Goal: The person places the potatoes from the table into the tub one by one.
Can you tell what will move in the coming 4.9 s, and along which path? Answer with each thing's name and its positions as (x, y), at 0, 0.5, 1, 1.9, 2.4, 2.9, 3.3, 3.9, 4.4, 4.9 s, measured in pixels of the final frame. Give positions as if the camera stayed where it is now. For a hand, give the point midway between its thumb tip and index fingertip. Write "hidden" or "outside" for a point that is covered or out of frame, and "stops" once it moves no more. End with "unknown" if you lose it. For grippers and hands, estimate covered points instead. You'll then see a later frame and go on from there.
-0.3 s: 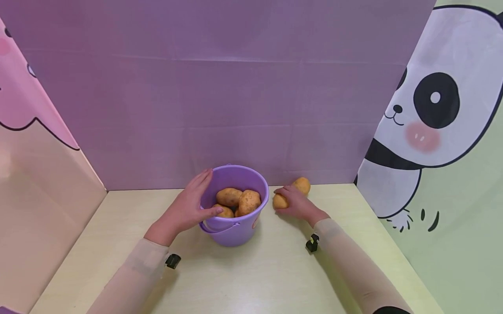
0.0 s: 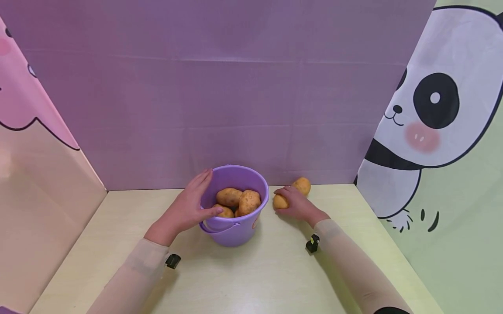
smooth yellow potato: (281, 201) (281, 201) (282, 198) (281, 191) (283, 186) (283, 182) (280, 180) (270, 177) (261, 177) (250, 178)
right hand: (268, 201) (268, 200) (269, 197) (267, 190) (268, 187) (267, 183) (263, 181) (254, 178) (244, 178) (235, 178)

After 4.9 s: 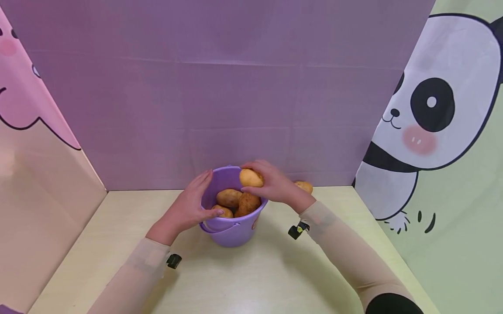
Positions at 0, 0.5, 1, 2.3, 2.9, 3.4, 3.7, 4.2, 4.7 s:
smooth yellow potato: (251, 179) (242, 180) (234, 183) (223, 185) (216, 210) stops
right hand: (235, 179) (228, 181) (221, 184) (210, 186) (209, 187) (217, 186) (226, 184) (250, 179) (273, 178)

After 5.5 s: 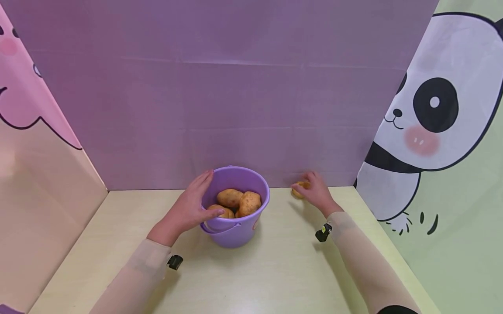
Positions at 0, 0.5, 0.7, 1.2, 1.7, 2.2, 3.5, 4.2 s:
right hand: (289, 182) (289, 184) (288, 185) (288, 187) (286, 190) (285, 190) (283, 187) (279, 184)

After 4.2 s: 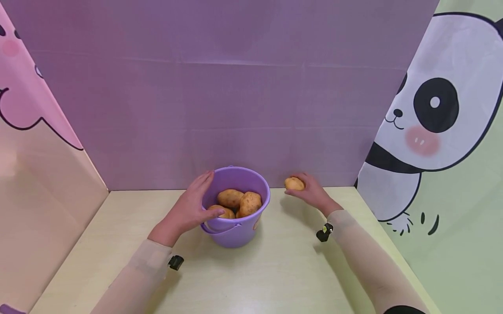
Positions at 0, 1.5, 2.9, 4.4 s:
small yellow-brown potato: (295, 184) (281, 172) (251, 177) (230, 182)
right hand: (280, 184) (266, 173) (237, 179) (218, 186)

